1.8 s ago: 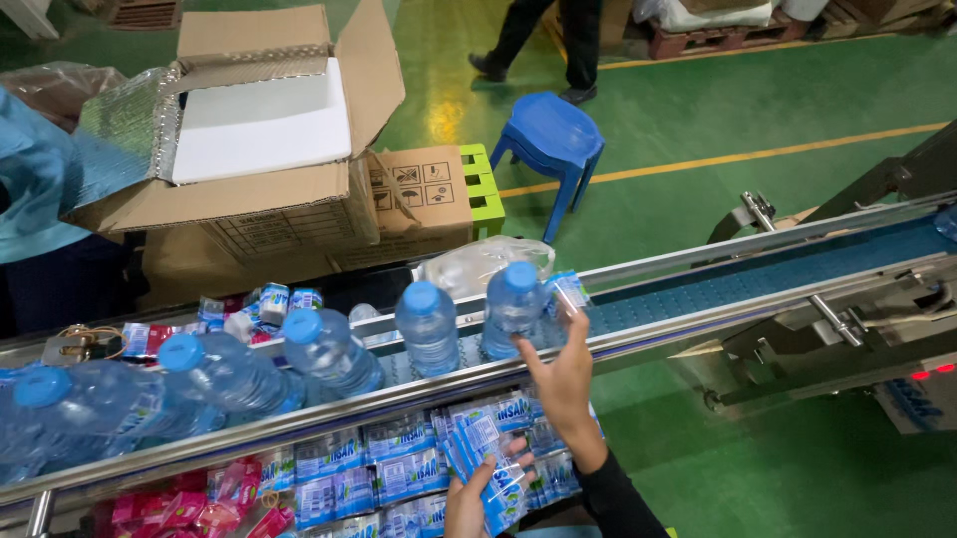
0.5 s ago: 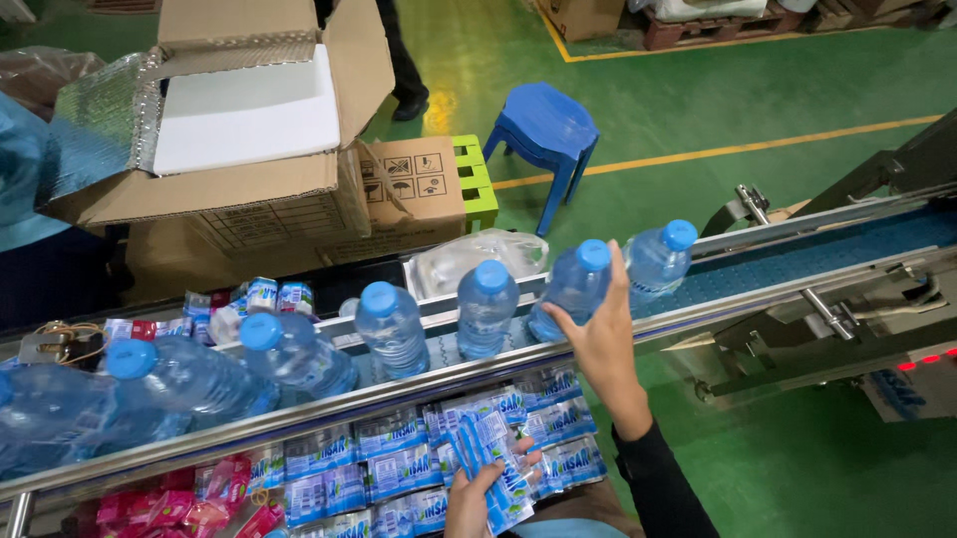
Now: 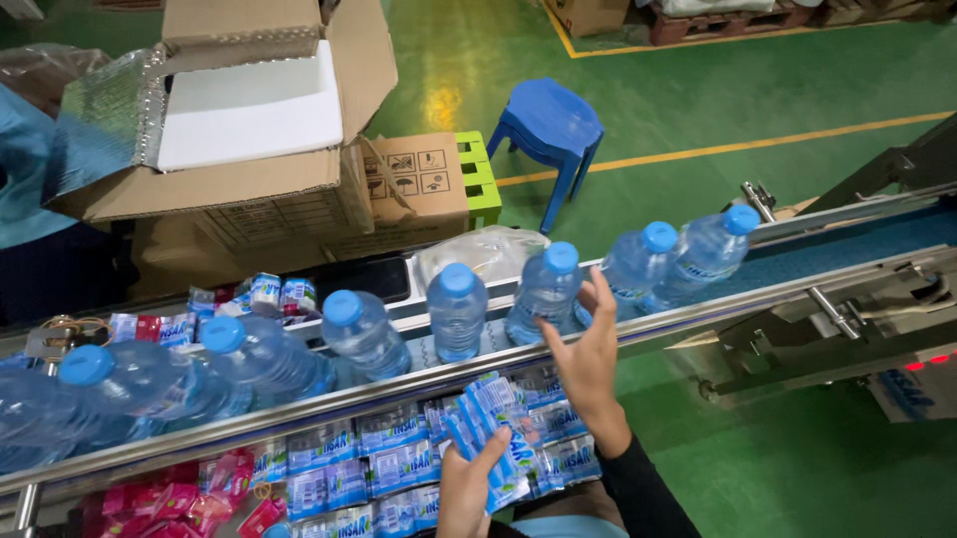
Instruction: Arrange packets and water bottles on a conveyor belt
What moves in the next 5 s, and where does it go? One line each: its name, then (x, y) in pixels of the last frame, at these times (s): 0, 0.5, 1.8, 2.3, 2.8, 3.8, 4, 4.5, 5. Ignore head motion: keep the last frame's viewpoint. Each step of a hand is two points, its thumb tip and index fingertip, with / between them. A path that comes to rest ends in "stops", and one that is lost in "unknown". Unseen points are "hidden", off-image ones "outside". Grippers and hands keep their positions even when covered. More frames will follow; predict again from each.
bunch of blue label sleeves: (490, 438) (478, 411) (493, 415) (518, 430) (515, 436) (525, 444) (525, 439) (507, 413) (520, 451)
blue label sleeve: hidden (520, 380) (857, 231) (857, 231) (857, 231) (857, 231) (857, 231) hidden hidden
blue label sleeve: hidden hidden (524, 384) (603, 319) (614, 275) (719, 263) stops
blue label sleeve: hidden hidden hidden hidden hidden (617, 243) (599, 252) (749, 255) (749, 255)
left hand: (504, 421)/(469, 435) (507, 401)/(489, 391) (523, 412)/(513, 394) (528, 403)/(547, 418) (523, 410)/(536, 404) (533, 448)/(548, 406) (535, 422)/(543, 400) (531, 409)/(528, 406) (529, 420)/(542, 407)
right hand: (537, 322)/(595, 274) (533, 390)/(530, 386) (531, 414)/(536, 387) (612, 341)/(612, 321) (593, 282)/(653, 218) (592, 287)/(584, 271) (578, 256)/(586, 234) (581, 364)/(594, 330) (595, 337)/(592, 319)

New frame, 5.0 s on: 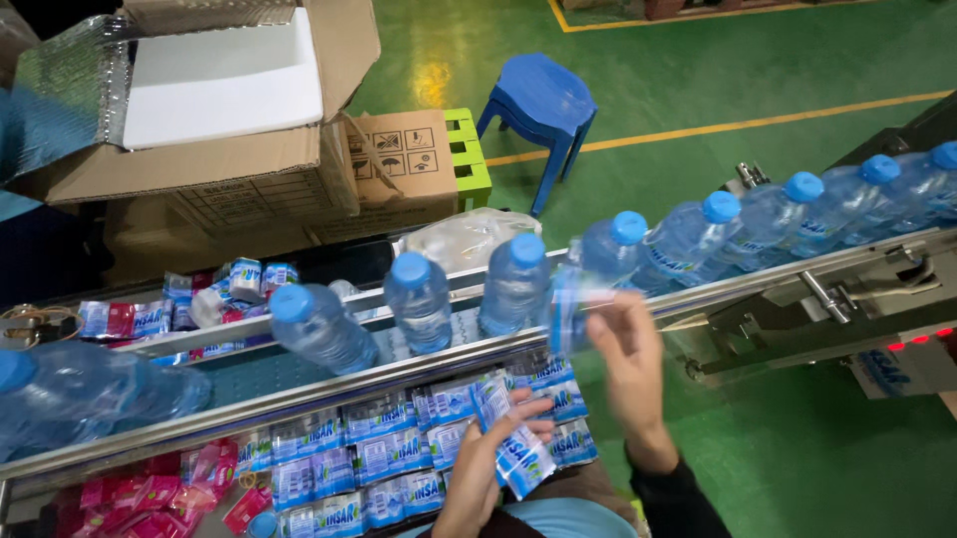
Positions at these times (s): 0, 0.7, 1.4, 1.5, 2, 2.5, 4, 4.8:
bunch of blue label sleeves: (513, 433) (491, 407) (503, 437) (501, 439) (488, 416) (489, 422) (483, 422) (486, 406)
blue label sleeve: (576, 309) (602, 265) (669, 258) (669, 258) (669, 258) (669, 258) hidden hidden
blue label sleeve: hidden hidden (555, 289) (550, 254) (580, 270) (798, 227) stops
blue label sleeve: hidden hidden hidden hidden hidden (508, 389) (548, 289) (763, 236)
left hand: (522, 402)/(536, 389) (510, 405)/(443, 423) (499, 400)/(522, 400) (513, 412)/(519, 399) (496, 404)/(492, 389) (511, 407)/(511, 395) (498, 407)/(498, 422) (509, 406)/(443, 427)
right hand: (592, 319)/(590, 301) (568, 281)/(649, 220) (577, 309)/(571, 292) (564, 283)/(558, 262) (559, 279)/(635, 226) (522, 382)/(522, 389) (527, 285)/(579, 235) (613, 284)/(712, 233)

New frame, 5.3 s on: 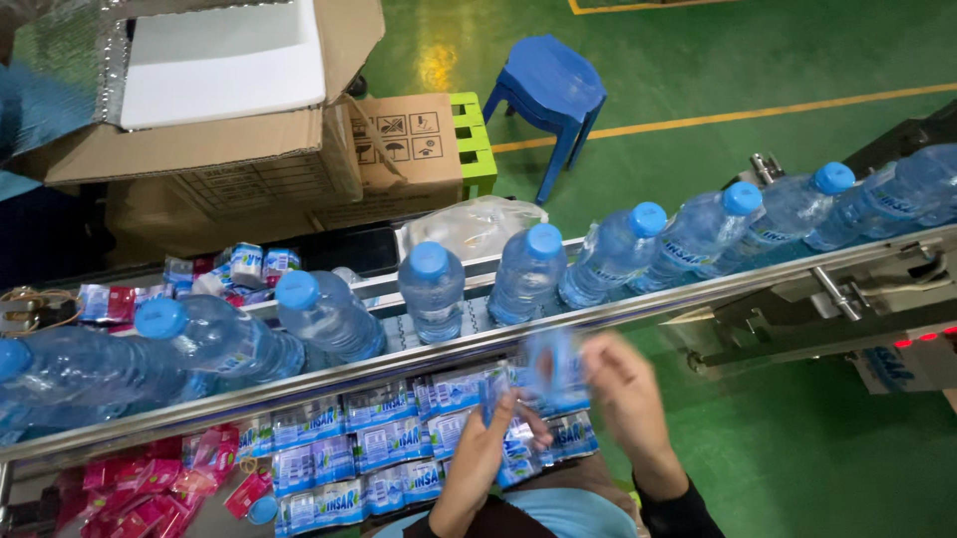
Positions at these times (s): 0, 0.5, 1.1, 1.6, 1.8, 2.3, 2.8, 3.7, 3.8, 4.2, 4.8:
bunch of blue label sleeves: (505, 418) (512, 419) (507, 425) (503, 416) (502, 421) (495, 404) (499, 407) (493, 405) (488, 395) (479, 388) (491, 400)
blue label sleeve: (550, 368) (596, 242) (726, 243) (726, 243) (726, 243) (726, 243) (726, 243) hidden hidden hidden hidden
blue label sleeve: hidden hidden (516, 374) (579, 232) (579, 238) (806, 239) stops
blue label sleeve: hidden hidden hidden hidden hidden hidden (523, 380) (611, 267) stops
blue label sleeve: hidden hidden hidden hidden hidden hidden hidden hidden hidden (499, 366) (615, 232)
left hand: (512, 391)/(544, 402) (523, 403)/(535, 384) (515, 394)/(525, 383) (525, 401)/(532, 406) (510, 393)/(532, 402) (506, 387)/(511, 392) (508, 398)/(522, 385) (509, 400)/(504, 393) (507, 398)/(471, 397) (495, 384)/(440, 401) (504, 384)/(521, 378)
right hand: (586, 363)/(583, 370) (583, 246)/(617, 193) (524, 378)/(523, 377) (577, 265)/(564, 249) (565, 237)/(565, 216) (574, 336)/(592, 301) (557, 375)/(554, 374) (591, 277)/(674, 233) (570, 335)/(593, 307) (521, 375)/(517, 356) (609, 254)/(607, 239)

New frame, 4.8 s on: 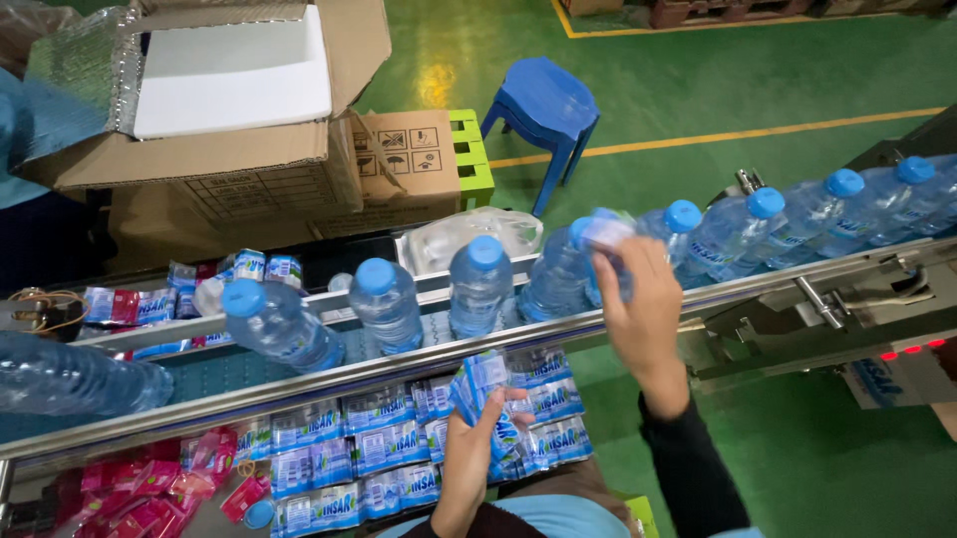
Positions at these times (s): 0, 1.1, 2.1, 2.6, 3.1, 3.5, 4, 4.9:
bunch of blue label sleeves: (487, 403) (470, 407) (511, 416) (507, 406) (500, 408) (495, 408) (499, 423) (493, 434)
blue label sleeve: (606, 233) (812, 226) (812, 226) (812, 226) (812, 226) hidden hidden hidden
blue label sleeve: hidden (512, 387) (679, 249) (679, 249) (679, 249) (679, 249) (679, 249) hidden
blue label sleeve: hidden hidden hidden hidden (504, 388) (530, 359) (595, 237) (805, 225)
left hand: (500, 387)/(516, 382) (477, 389)/(479, 388) (524, 406)/(497, 406) (523, 400)/(486, 406) (520, 399)/(519, 389) (508, 396)/(525, 422) (505, 407)/(522, 402) (484, 393)/(513, 414)
right hand: (601, 260)/(599, 247) (530, 390)/(530, 388) (635, 266)/(689, 238) (731, 242)/(831, 221) (527, 395)/(524, 402) (556, 367)/(549, 370) (593, 241)/(609, 213) (528, 378)/(521, 370)

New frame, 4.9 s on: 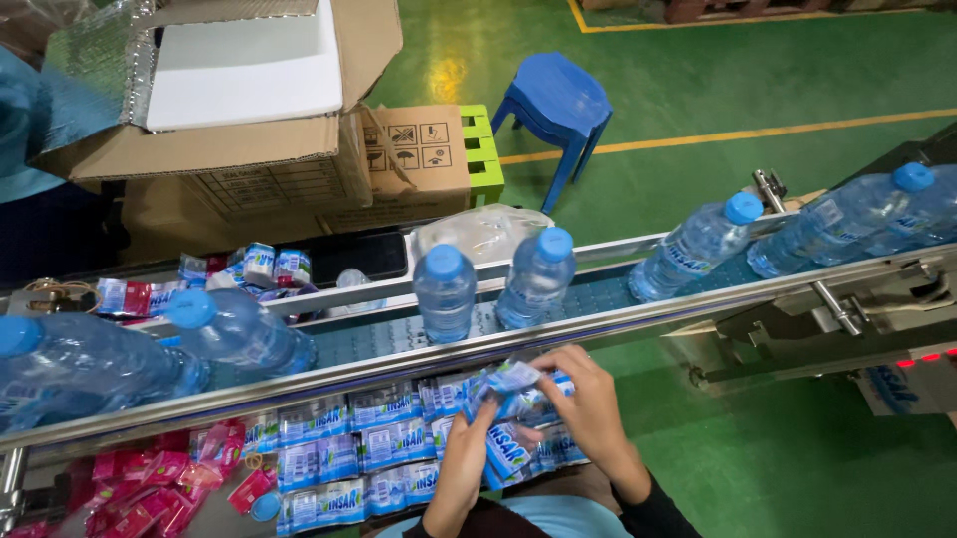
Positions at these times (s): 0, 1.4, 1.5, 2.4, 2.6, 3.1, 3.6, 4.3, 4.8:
bunch of blue label sleeves: (501, 433) (493, 416) (488, 411) (487, 421) (490, 418) (509, 426) (476, 415) (501, 443) (492, 424)
blue label sleeve: (508, 384) (610, 272) (610, 272) (610, 272) (610, 272) (610, 272) (610, 272) (610, 272) hidden
blue label sleeve: hidden (491, 395) (491, 389) (451, 254) (485, 253) (547, 274) (760, 238) stops
blue label sleeve: hidden hidden hidden hidden hidden hidden (471, 381) (540, 245) (577, 278)
left hand: (493, 392)/(522, 413) (510, 405)/(509, 411) (507, 408)/(508, 395) (488, 394)/(525, 442) (483, 396)/(514, 421) (508, 400)/(536, 405) (479, 398)/(486, 390) (508, 418)/(522, 407) (498, 397)/(506, 393)
right hand: (538, 378)/(531, 370) (509, 390)/(503, 379) (513, 389)/(506, 372) (436, 298)/(418, 269) (451, 257)/(451, 246) (502, 295)/(563, 230) (490, 394)/(486, 386) (521, 257)/(522, 240) (547, 292)/(624, 239)

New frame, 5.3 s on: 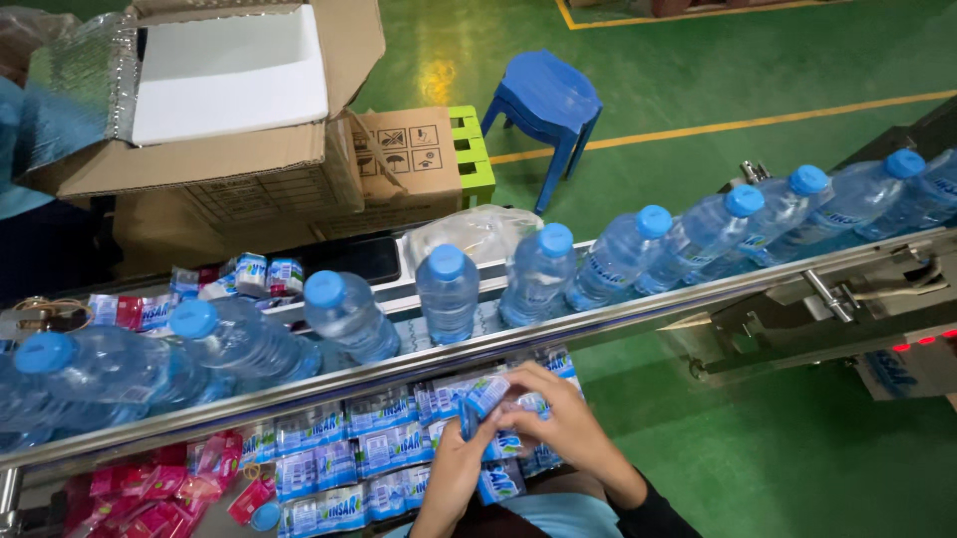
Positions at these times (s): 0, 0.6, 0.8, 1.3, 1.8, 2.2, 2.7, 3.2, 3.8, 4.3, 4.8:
bunch of blue label sleeves: (487, 441) (500, 443) (508, 443) (492, 418) (479, 426) (501, 443) (499, 432) (497, 435) (504, 428) (516, 432) (503, 417)
blue label sleeve: (486, 396) (568, 271) (565, 244) (682, 258) (682, 258) (682, 258) (682, 258) (682, 258) (682, 258) hidden hidden
blue label sleeve: hidden hidden hidden hidden (505, 402) (580, 240) (598, 265) (799, 234) stops
blue label sleeve: hidden hidden hidden hidden hidden hidden hidden (504, 398) (605, 309) (610, 247) (653, 258)
left hand: (497, 409)/(508, 405) (511, 441)/(529, 407) (511, 419)/(522, 397) (501, 398)/(516, 398) (479, 395)/(503, 402) (519, 431)/(527, 414) (507, 402)/(488, 378) (506, 405)/(495, 386) (521, 408)/(532, 405) (518, 405)/(520, 392) (513, 402)/(519, 396)
right hand: (499, 415)/(493, 393) (570, 294)/(568, 262) (557, 245)/(560, 232) (584, 288)/(662, 253) (518, 402)/(517, 408) (561, 262)/(554, 246) (568, 275)/(637, 212) (523, 381)/(514, 386) (618, 316)/(623, 303) (590, 252)/(646, 194) (511, 398)/(510, 393)

